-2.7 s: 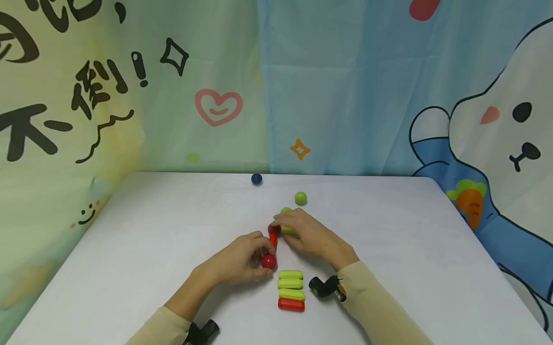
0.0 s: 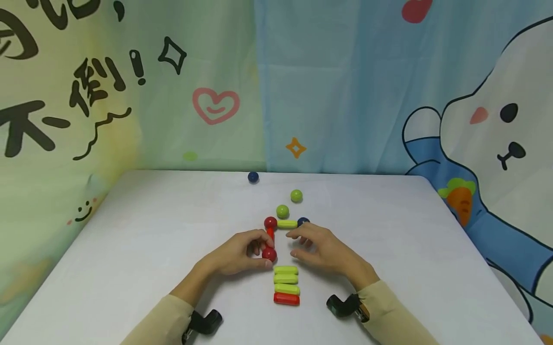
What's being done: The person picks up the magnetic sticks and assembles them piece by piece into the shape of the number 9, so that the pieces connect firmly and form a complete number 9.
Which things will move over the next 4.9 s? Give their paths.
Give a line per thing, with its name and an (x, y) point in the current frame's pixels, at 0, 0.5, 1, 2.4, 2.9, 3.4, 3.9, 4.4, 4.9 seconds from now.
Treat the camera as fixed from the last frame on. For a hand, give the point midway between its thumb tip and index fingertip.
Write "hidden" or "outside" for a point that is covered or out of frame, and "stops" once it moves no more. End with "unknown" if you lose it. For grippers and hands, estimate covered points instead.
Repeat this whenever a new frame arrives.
yellow-green magnetic stick: (286, 270) (286, 270) (285, 271) (294, 257) (291, 256) stops
right hand: (296, 243) (293, 253) (292, 261) (297, 256) (294, 256) (293, 256) (296, 252) stops

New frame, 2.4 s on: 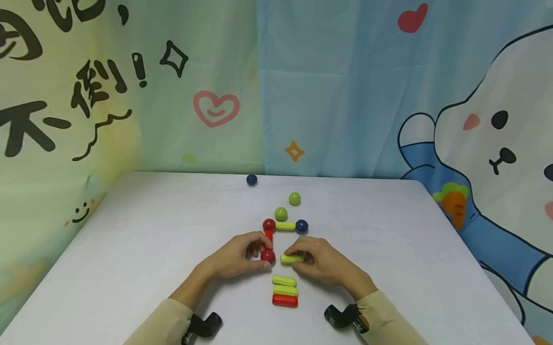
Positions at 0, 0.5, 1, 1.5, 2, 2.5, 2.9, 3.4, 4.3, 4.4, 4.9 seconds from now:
left hand: (277, 255) (277, 255) (278, 255) (277, 255) (280, 254) (287, 256) stops
right hand: (295, 258) (293, 257) (292, 257) (295, 254) (298, 255) (298, 254) (299, 254) (302, 256) (293, 275) stops

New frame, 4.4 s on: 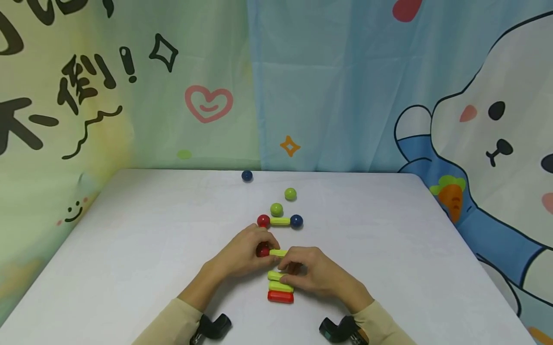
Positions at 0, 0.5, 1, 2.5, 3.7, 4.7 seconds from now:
yellow-green magnetic stick: (277, 276) (278, 277) (283, 277) (302, 237) (304, 232) (300, 238)
left hand: (285, 252) (285, 252) (285, 252) (286, 252) (291, 224) (289, 220)
right hand: (287, 272) (287, 273) (288, 275) (308, 236) (310, 231) (306, 233)

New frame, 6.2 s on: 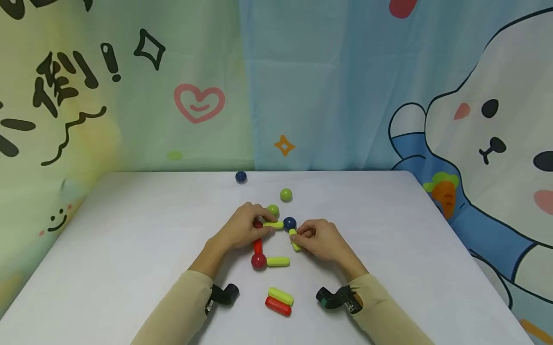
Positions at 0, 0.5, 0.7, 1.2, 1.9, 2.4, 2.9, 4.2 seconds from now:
right hand: (301, 235) (305, 222) (306, 211) (297, 189) (272, 178) (265, 176) (254, 175) (253, 183)

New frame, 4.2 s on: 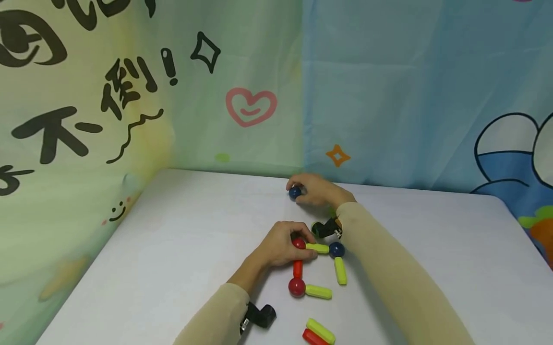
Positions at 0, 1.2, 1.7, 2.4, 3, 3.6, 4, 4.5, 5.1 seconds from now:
dark blue magnetic ball: (296, 192) (329, 200) (346, 211) (359, 230) (364, 251) (366, 264) (360, 272) (357, 280) (355, 286)
left hand: (320, 246) (323, 247) (325, 248) (326, 247) (326, 248) (327, 248) (325, 245) (325, 254) (334, 286)
right hand: (298, 193) (333, 203) (348, 215) (361, 232) (367, 253) (368, 266) (364, 273) (361, 280) (360, 287)

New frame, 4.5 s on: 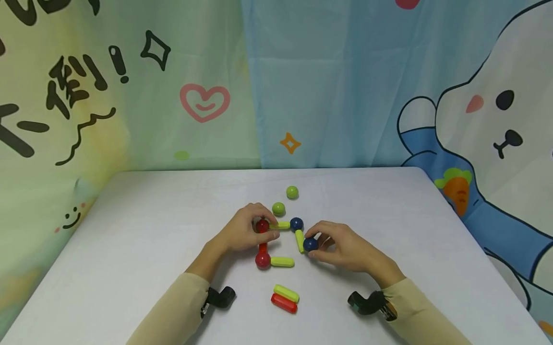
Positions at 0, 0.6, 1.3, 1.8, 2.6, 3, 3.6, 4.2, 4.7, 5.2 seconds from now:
dark blue magnetic ball: (310, 244) (309, 250) (308, 255) (307, 258) (303, 260) stops
left hand: (284, 228) (292, 253) (291, 261) (290, 261) (290, 260) (289, 261) (294, 262) (302, 263) stops
right hand: (314, 244) (314, 250) (311, 255) (310, 258) (307, 259) (307, 260) (308, 259) (310, 260) (314, 247) (308, 234)

